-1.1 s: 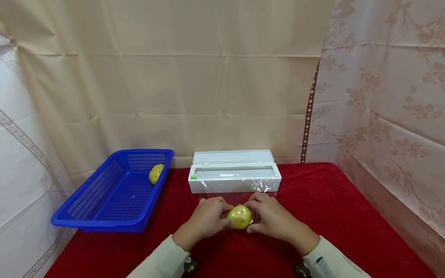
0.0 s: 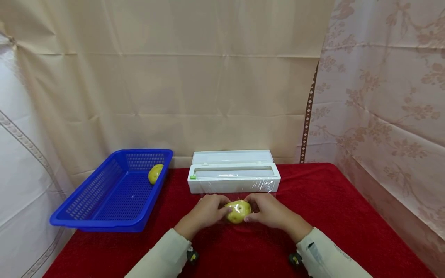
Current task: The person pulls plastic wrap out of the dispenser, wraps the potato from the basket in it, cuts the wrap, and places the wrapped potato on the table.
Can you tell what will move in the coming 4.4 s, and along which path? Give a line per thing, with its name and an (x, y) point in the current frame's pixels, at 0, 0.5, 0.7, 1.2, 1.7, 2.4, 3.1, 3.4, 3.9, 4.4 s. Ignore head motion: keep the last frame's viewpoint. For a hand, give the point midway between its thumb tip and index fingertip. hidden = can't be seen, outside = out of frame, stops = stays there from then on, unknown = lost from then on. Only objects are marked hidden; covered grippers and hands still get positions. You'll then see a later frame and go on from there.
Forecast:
clear plastic wrap sheet: (238, 196) (238, 196) (237, 196) (236, 196) (236, 196) (234, 200) (215, 202) stops
left hand: (233, 207) (232, 206) (230, 205) (229, 203) (230, 208) (210, 186) (197, 175) stops
right hand: (244, 213) (243, 209) (245, 208) (243, 207) (243, 206) (242, 205) (219, 184) (205, 178) (194, 175) (193, 177)

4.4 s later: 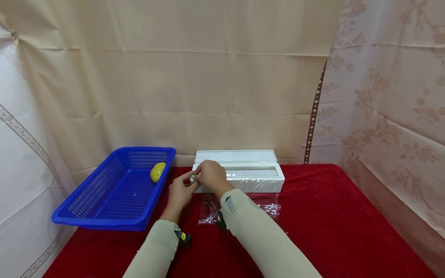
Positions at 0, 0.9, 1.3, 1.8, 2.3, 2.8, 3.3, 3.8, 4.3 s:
green sliding cutter tab: (195, 178) (200, 176) (204, 178) (215, 177) (225, 177) (233, 177) (237, 177) (243, 176) (260, 176)
right hand: (196, 176) (203, 176) (206, 177) (216, 177) (226, 177) (234, 177) (238, 177) (245, 177) (261, 177)

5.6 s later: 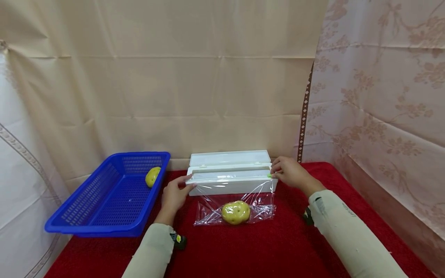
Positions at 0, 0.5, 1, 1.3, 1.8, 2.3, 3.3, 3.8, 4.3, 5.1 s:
clear plastic wrap sheet: (235, 202) (235, 202) (235, 202) (235, 201) (236, 202) (236, 203) (235, 211) stops
left hand: (193, 179) (194, 178) (194, 178) (195, 178) (196, 182) (193, 187) (193, 218) stops
right hand: (272, 176) (275, 174) (266, 177) (267, 178) (268, 180) (273, 185) (279, 214) (274, 218) (273, 215) (239, 199)

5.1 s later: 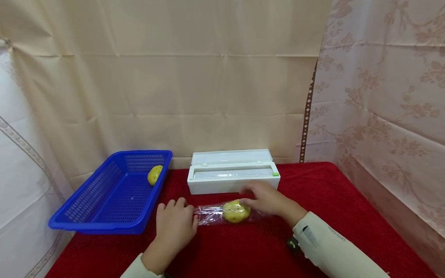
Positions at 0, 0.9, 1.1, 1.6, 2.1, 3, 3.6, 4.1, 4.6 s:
yellow potato: (236, 211) (236, 210) (237, 211) (237, 213) (237, 218) (240, 229) stops
clear plastic wrap sheet: (234, 212) (235, 210) (235, 210) (237, 213) (240, 221) (242, 235) (242, 235) (243, 235) (242, 232)
left hand: (197, 217) (224, 228) (230, 227) (234, 226) (230, 224) (232, 235) (236, 239) (239, 243) (241, 246)
right hand: (241, 199) (239, 199) (239, 201) (240, 204) (243, 212) (248, 225) (260, 242) (253, 254) (254, 248)

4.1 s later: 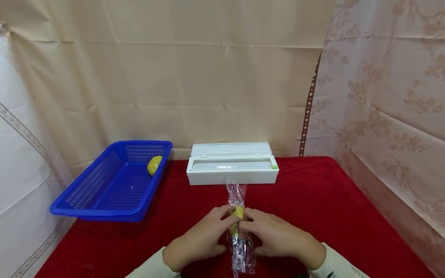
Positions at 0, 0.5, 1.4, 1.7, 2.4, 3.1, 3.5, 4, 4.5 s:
clear plastic wrap sheet: (239, 227) (238, 224) (239, 214) stops
left hand: (236, 234) (237, 238) (238, 224) (238, 220) (235, 211) (237, 219) (235, 220) (235, 222) (232, 217)
right hand: (249, 245) (250, 240) (246, 228) (245, 222) (248, 215) (242, 218) (242, 212) (245, 221) (245, 217)

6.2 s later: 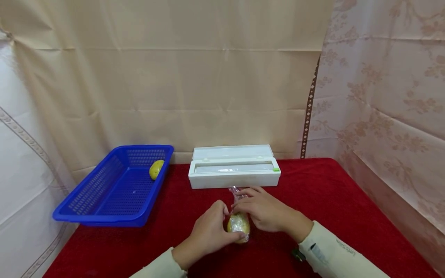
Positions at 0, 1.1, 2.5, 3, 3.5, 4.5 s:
yellow potato: (238, 225) (239, 223) (236, 208) (235, 208) (236, 209) (236, 213)
clear plastic wrap sheet: (238, 219) (251, 236) (238, 224) (237, 222) (238, 218) (237, 209)
left hand: (237, 225) (228, 217) (232, 211) (234, 214) (237, 213) (235, 205)
right hand: (240, 213) (253, 222) (245, 216) (241, 218) (241, 215) (240, 206)

